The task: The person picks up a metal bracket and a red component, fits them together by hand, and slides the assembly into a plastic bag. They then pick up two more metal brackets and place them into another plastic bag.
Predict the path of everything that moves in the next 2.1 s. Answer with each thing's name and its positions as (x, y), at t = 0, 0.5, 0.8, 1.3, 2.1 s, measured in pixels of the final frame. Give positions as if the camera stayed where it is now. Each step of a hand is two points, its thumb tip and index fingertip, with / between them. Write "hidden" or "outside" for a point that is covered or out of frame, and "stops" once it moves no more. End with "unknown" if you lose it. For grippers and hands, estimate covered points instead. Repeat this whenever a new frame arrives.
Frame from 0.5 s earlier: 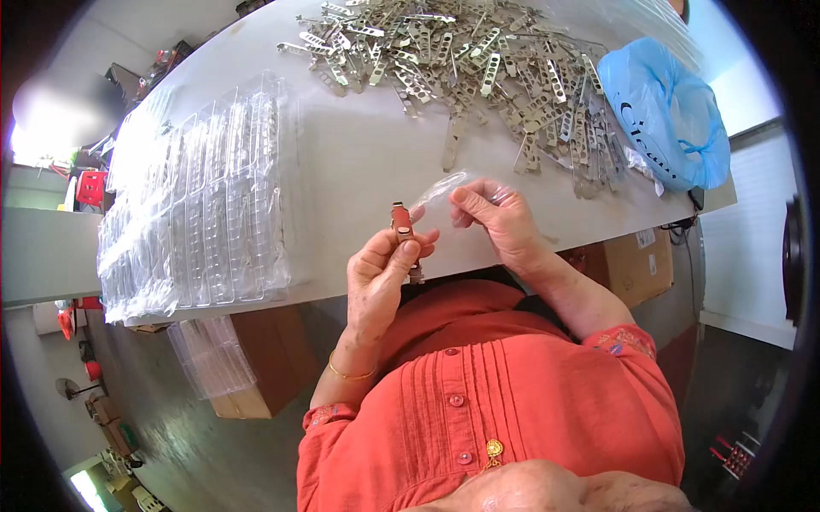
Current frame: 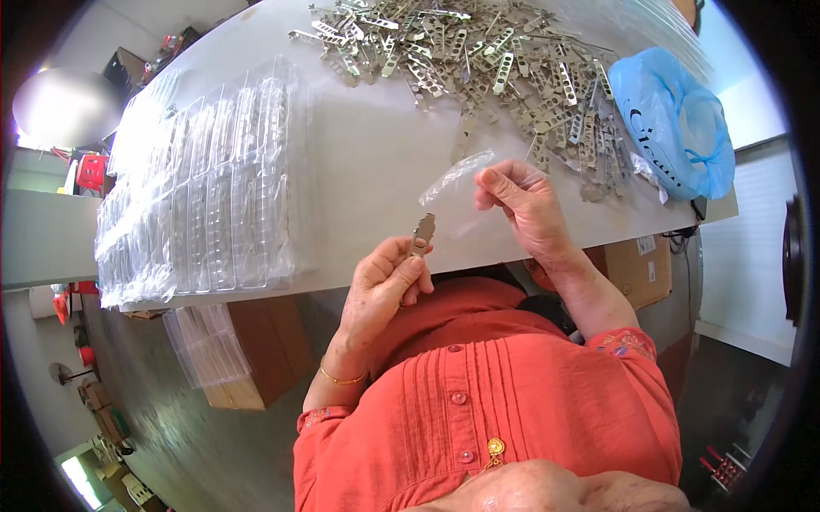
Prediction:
small clear plastic bag: (457, 177) (462, 224) (457, 241) (450, 241) (452, 212)
left hand: (420, 257)/(429, 251) (438, 266)/(430, 235) (441, 274)/(439, 237) (427, 258)/(421, 231) (421, 251)/(427, 257)
right hand: (489, 175)/(483, 184) (447, 250)/(445, 241) (446, 263)/(448, 258) (424, 274)/(421, 259) (440, 270)/(431, 245)

